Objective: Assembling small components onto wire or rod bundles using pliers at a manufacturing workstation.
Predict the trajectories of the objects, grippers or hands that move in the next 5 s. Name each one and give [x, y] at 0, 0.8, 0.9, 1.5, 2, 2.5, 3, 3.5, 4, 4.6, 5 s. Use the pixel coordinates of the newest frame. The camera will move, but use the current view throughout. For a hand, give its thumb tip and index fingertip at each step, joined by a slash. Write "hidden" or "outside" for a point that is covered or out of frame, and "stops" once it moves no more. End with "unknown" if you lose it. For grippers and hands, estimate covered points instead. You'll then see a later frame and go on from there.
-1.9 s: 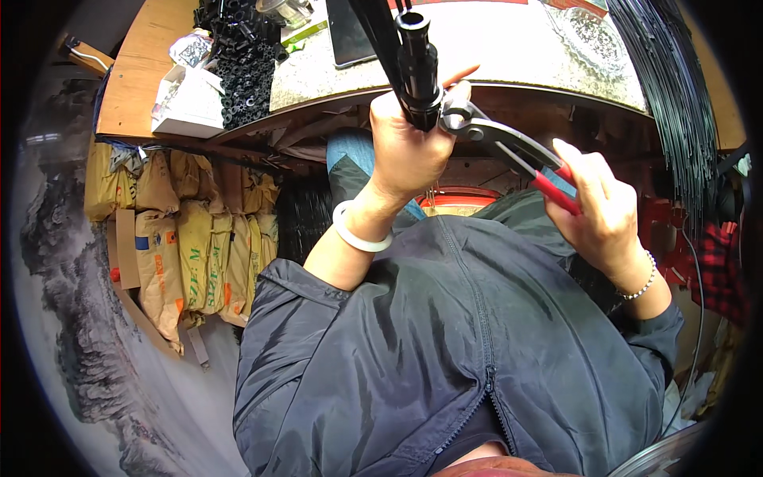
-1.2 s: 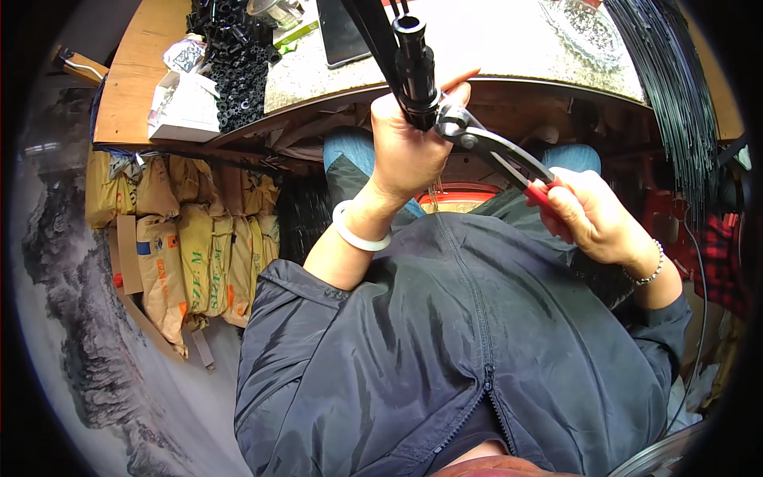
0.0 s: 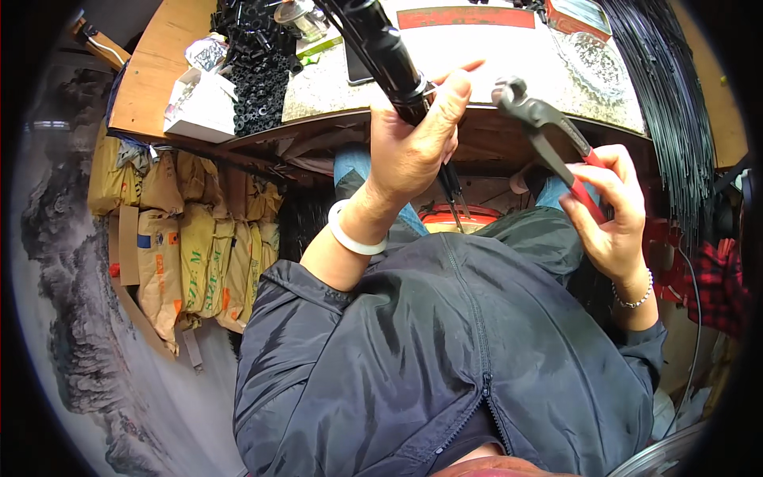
red-handled pliers: [558, 145] [536, 87] [532, 88] [548, 78] [543, 132] [536, 133] [524, 162] [517, 198] [517, 182] [518, 168] [562, 103]
bundle of black umbrella ribs: [408, 95] [454, 119] [450, 120] [440, 114] [418, 90] [421, 97] [420, 111] [427, 113] [435, 117] [442, 118] [417, 105]
left hand: [467, 89]/[483, 89] [500, 133]/[515, 123] [498, 135]/[511, 132] [486, 99]/[494, 95] [459, 82]/[466, 68] [459, 89]/[470, 78] [478, 101]/[487, 77] [484, 103]/[495, 84] [488, 110]/[497, 89] [490, 113]/[495, 93] [471, 100]/[479, 83]
right hand: [567, 196]/[573, 175] [479, 151]/[484, 123] [478, 150]/[485, 125] [499, 157]/[507, 129] [574, 170]/[588, 148] [574, 174]/[594, 166] [550, 221]/[548, 180] [545, 299]/[523, 252] [529, 240]/[529, 166] [541, 203]/[531, 202] [569, 135]/[574, 138]

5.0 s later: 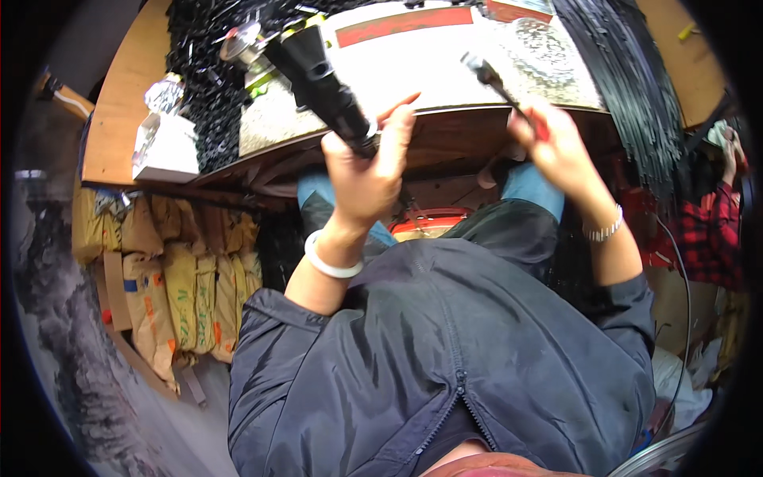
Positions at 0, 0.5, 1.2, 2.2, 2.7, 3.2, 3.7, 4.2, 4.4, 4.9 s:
red-handled pliers: [507, 95] [535, 41] [570, 165] [483, 251] [461, 139] [460, 148] [451, 146] [448, 135] [453, 91] [495, 77]
bundle of black umbrella ribs: [352, 125] [368, 123] [397, 129] [399, 136] [340, 118] [359, 120] [344, 117] [346, 119] [276, 121] [237, 157]
left hand: [404, 111]/[411, 93] [420, 111]/[427, 88] [452, 124]/[461, 115] [447, 140]/[451, 112] [384, 100]/[398, 94] [393, 106]/[405, 93] [385, 97]/[400, 107] [374, 97]/[385, 73] [312, 79]/[330, 51] [257, 112]/[267, 87]
right hand: [517, 126]/[524, 128] [552, 59]/[565, 51] [481, 112]/[491, 103] [419, 149]/[435, 132] [486, 186]/[460, 153] [494, 185]/[499, 188] [473, 184]/[464, 171] [472, 172]/[489, 158] [481, 128]/[475, 101] [456, 181]/[448, 151]

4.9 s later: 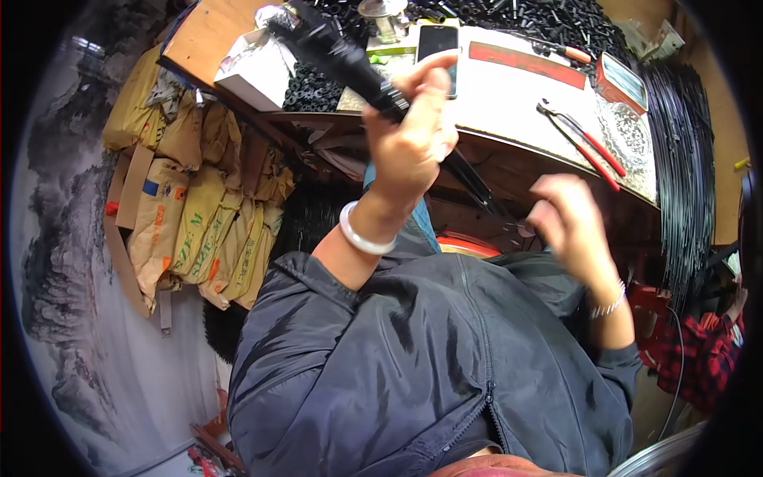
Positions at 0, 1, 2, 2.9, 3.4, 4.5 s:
bundle of black umbrella ribs: [391, 103] [601, 162] [599, 191] [592, 176] [592, 173] [603, 178]
round black plastic hub cap: hidden hidden hidden [623, 91] [632, 117] [625, 139]
left hand: [438, 75]/[451, 60] [600, 166]/[607, 158] [303, 96]/[298, 85] [613, 74]/[629, 72] [616, 102]/[631, 94] [607, 148]/[628, 127]
right hand: [537, 216]/[541, 188] [618, 181]/[580, 138] [669, 184]/[645, 173] [578, 179]/[587, 175] [579, 175]/[584, 168] [598, 180]/[590, 167]

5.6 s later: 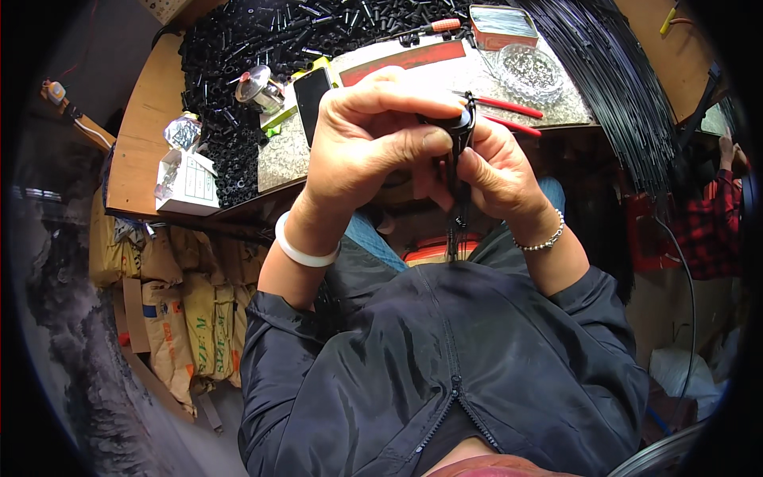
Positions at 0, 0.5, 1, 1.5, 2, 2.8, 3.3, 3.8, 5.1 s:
red-handled pliers: [498, 112] [498, 112] [498, 112] [498, 112] [498, 112] [498, 112] [498, 112] [466, 108] [458, 186]
bundle of black umbrella ribs: [459, 161] [449, 179] [446, 180] [446, 197] [446, 195] [422, 159] [398, 179] [347, 175] [374, 170]
round black plastic hub cap: [455, 118] [437, 105] [425, 106] [432, 116] [430, 118] [416, 133] [393, 163] [336, 160] [372, 152]
left hand: [439, 146]/[448, 98] [442, 129]/[449, 74] [434, 130]/[437, 81] [441, 145]/[451, 84] [455, 147]/[461, 74] [465, 145]/[451, 92] [423, 144]/[436, 118] [374, 126]/[388, 111] [396, 129]/[417, 117]
right hand: [467, 155]/[422, 142] [442, 149]/[432, 136] [453, 146]/[440, 145] [439, 165]/[447, 143] [456, 158]/[408, 180] [417, 173]/[409, 156] [412, 186]/[416, 142] [480, 122]/[488, 109] [494, 242]/[476, 187]

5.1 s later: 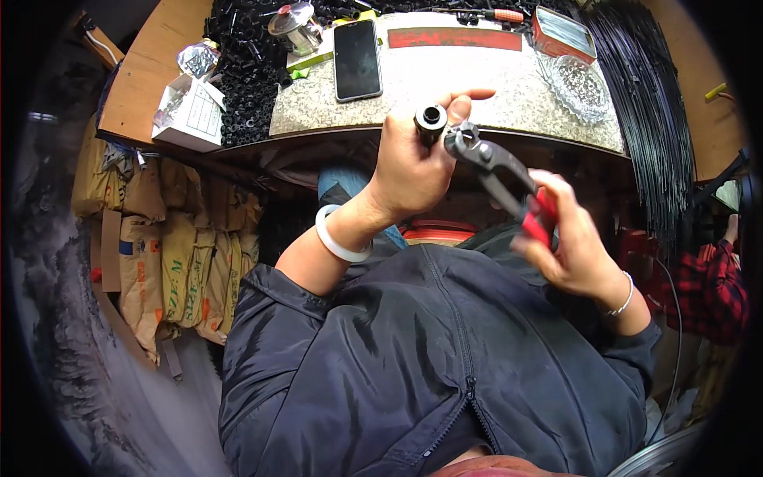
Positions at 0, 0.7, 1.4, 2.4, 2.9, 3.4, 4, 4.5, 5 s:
red-handled pliers: [507, 179] [497, 200] [508, 190] [592, 64] [533, 219] [505, 261] [497, 255] [527, 103] [520, 150]
bundle of black umbrella ribs: [428, 137] [428, 144] [437, 145] [425, 151] [448, 170] [459, 162] [461, 160] [427, 130] [425, 117]
round black plastic hub cap: [430, 117] [431, 126] [442, 127] [436, 130] [456, 153] [467, 146] [466, 143] [411, 101] [419, 96]
left hand: [468, 101]/[485, 95] [473, 109]/[490, 107] [475, 109]/[489, 108] [480, 113]/[490, 111] [501, 140]/[511, 140] [509, 132]/[521, 125] [510, 143]/[514, 119] [462, 89]/[481, 71] [458, 84]/[475, 74]
right hand: [525, 244]/[524, 185] [516, 281]/[490, 219] [516, 217]/[515, 241] [583, 81]/[590, 87] [514, 147]/[527, 126] [484, 172]/[503, 149] [475, 165]/[490, 145] [537, 159]/[512, 130] [559, 192]/[536, 174]

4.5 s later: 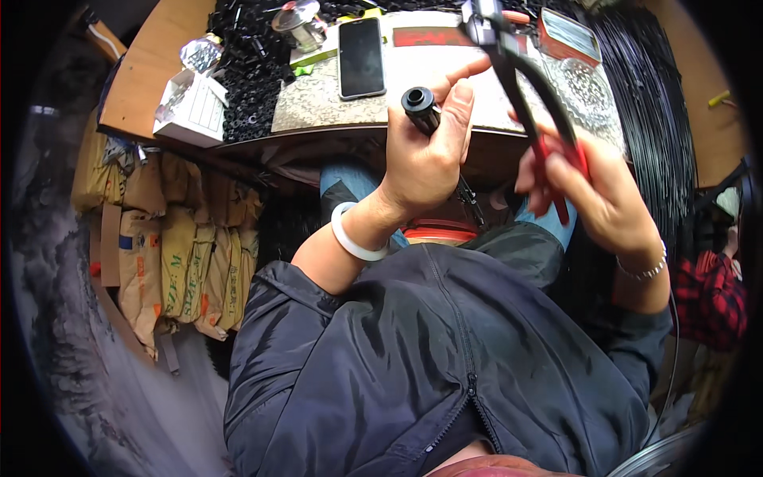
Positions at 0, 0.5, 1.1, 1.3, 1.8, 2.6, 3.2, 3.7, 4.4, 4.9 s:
red-handled pliers: [534, 105] [526, 152] [527, 141] [527, 128] [532, 108] [549, 119] stops
bundle of black umbrella ribs: [432, 129] [430, 116] [427, 100] [428, 86] [456, 120] [214, 176] [271, 270] hidden hidden hidden
round black plastic hub cap: [417, 99] [425, 95] [427, 76] [430, 62] [461, 63] hidden hidden hidden hidden hidden
left hand: [469, 89]/[488, 72] [465, 83]/[482, 74] [464, 71]/[486, 72] [460, 73]/[481, 67] [502, 94]/[501, 74] [230, 185]/[196, 168] [293, 313]/[270, 294] [389, 226]/[385, 226] [401, 217]/[395, 221] [400, 217]/[393, 221]
right hand: [542, 161]/[518, 131] [564, 195]/[540, 176] [553, 182]/[547, 195] [559, 176]/[561, 184] [548, 133]/[552, 108] [498, 176]/[498, 162] [464, 182]/[464, 169] [498, 173]/[501, 159] [654, 124]/[662, 125] [675, 129]/[673, 132]

